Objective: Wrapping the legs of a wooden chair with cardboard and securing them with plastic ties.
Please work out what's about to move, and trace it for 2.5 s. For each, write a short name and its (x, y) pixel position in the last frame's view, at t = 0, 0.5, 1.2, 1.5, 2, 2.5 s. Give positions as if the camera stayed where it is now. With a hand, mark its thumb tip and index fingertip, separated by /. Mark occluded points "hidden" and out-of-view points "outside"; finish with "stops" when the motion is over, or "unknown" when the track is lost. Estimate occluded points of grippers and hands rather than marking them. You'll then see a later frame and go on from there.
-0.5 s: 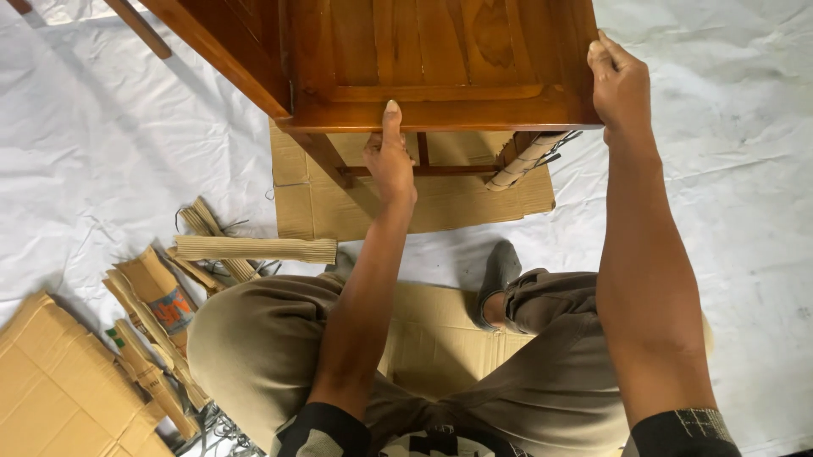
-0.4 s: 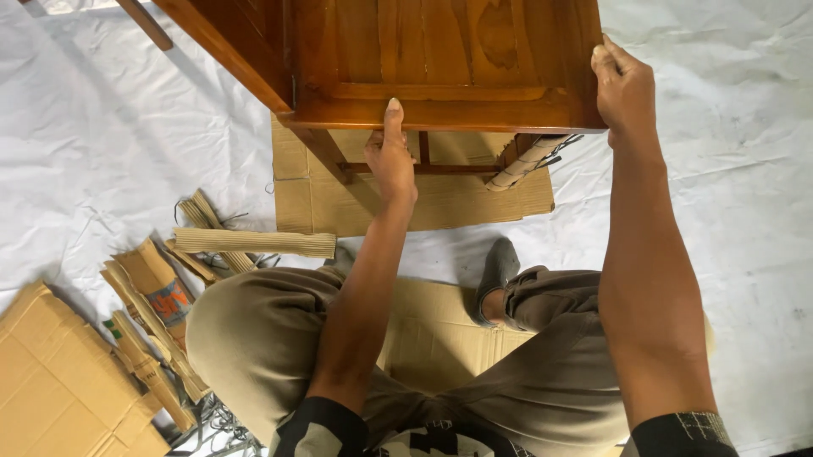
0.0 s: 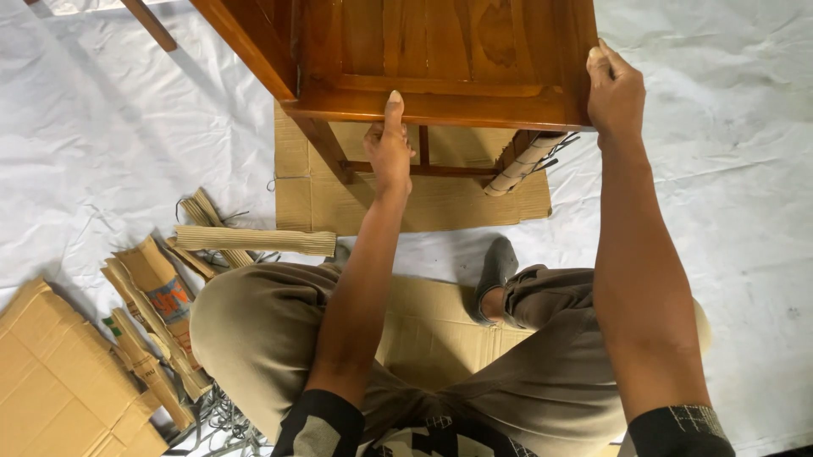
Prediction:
wooden chair: (434, 66) (439, 49) stops
long corrugated cardboard strip: (255, 240) (255, 240) (255, 240) (255, 240) (219, 246) (211, 246)
left hand: (391, 99)/(397, 134) (416, 170)/(412, 191) (367, 247)/(366, 248) (336, 259)/(336, 259) (311, 273)/(311, 272) (263, 305)/(244, 307)
right hand: (594, 54)/(598, 43) (567, 150)/(551, 151) (408, 213)/(408, 216) (356, 233)/(358, 233) (321, 252)/(322, 250) (323, 268)/(329, 267)

